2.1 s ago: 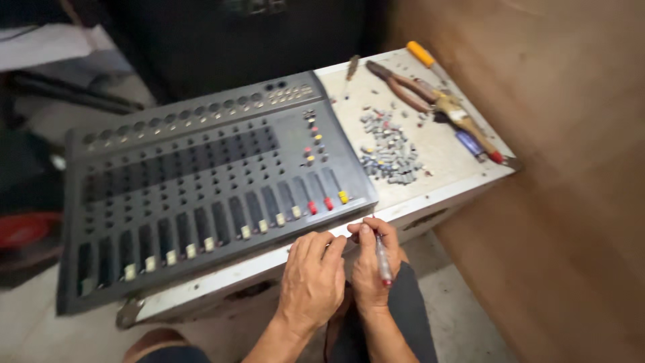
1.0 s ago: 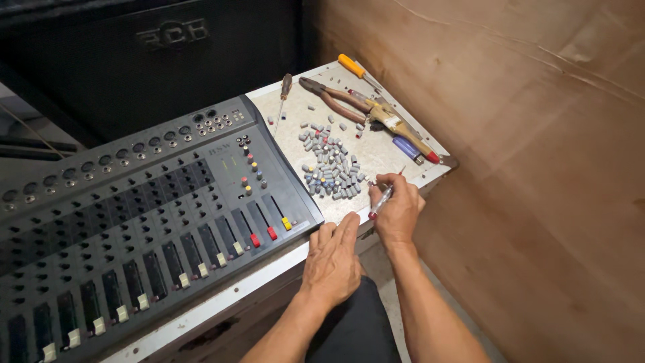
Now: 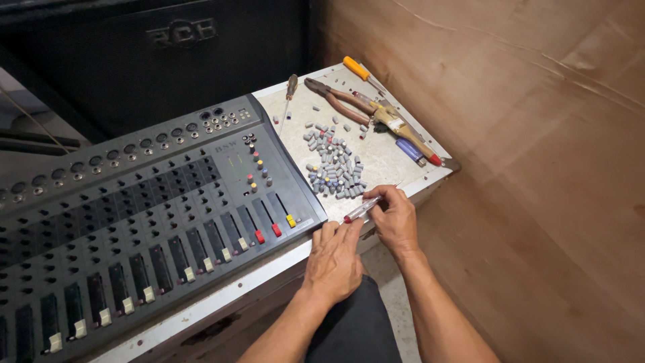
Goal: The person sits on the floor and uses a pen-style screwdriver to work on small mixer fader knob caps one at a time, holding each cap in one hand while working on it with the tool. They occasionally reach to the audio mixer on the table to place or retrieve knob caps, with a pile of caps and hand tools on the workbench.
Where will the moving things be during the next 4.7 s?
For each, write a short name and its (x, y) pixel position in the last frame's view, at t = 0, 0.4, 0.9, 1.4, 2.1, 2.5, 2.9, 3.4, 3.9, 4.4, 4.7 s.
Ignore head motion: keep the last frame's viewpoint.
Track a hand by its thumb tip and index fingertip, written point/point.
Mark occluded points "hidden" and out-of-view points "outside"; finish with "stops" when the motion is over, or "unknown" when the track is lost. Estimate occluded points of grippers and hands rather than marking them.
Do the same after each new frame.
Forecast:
clear pen-style screwdriver with red cap: (363, 209) (403, 204) (350, 285) outside outside outside outside outside outside outside outside
left hand: (355, 257)/(359, 219) (356, 262)/(358, 222) (329, 281)/(328, 261) (215, 362)/(230, 355) outside outside outside outside outside outside outside
right hand: (372, 203)/(371, 194) (392, 190)/(404, 187) (340, 268)/(351, 264) (238, 357)/(241, 349) (213, 359)/(205, 344) outside outside outside outside outside outside

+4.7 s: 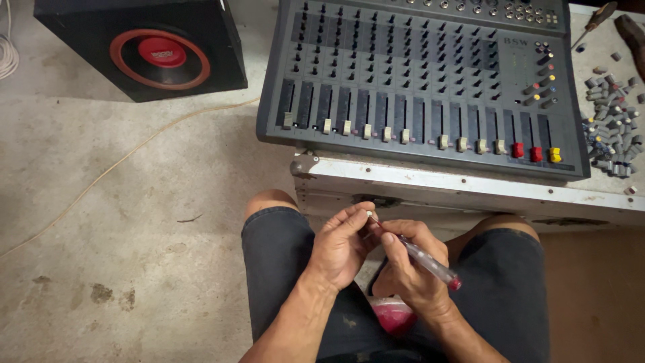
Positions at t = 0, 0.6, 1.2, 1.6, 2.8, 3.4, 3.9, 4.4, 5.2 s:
clear pen-style screwdriver with red cap: (423, 258) (420, 257) (432, 241) (433, 244) (428, 245) (452, 238) (455, 224) (450, 221) (449, 219)
small white fader cap: (369, 214) (369, 214) (373, 216) (376, 223) (364, 212) (371, 213) (388, 203) (391, 206) (396, 206)
left hand: (361, 213)/(367, 206) (359, 211)/(367, 207) (362, 211)/(370, 218) (366, 214)/(371, 220) (356, 210)/(363, 214) (362, 212)/(373, 210) (384, 205)/(392, 195) (386, 209)/(396, 199) (391, 209)/(398, 204)
right hand: (387, 237)/(387, 228) (383, 238)/(389, 225) (391, 232)/(395, 224) (387, 233)/(391, 229) (388, 232)/(391, 226) (431, 218)/(426, 207) (434, 204)/(432, 201) (429, 201)/(428, 199) (429, 200)/(427, 197)

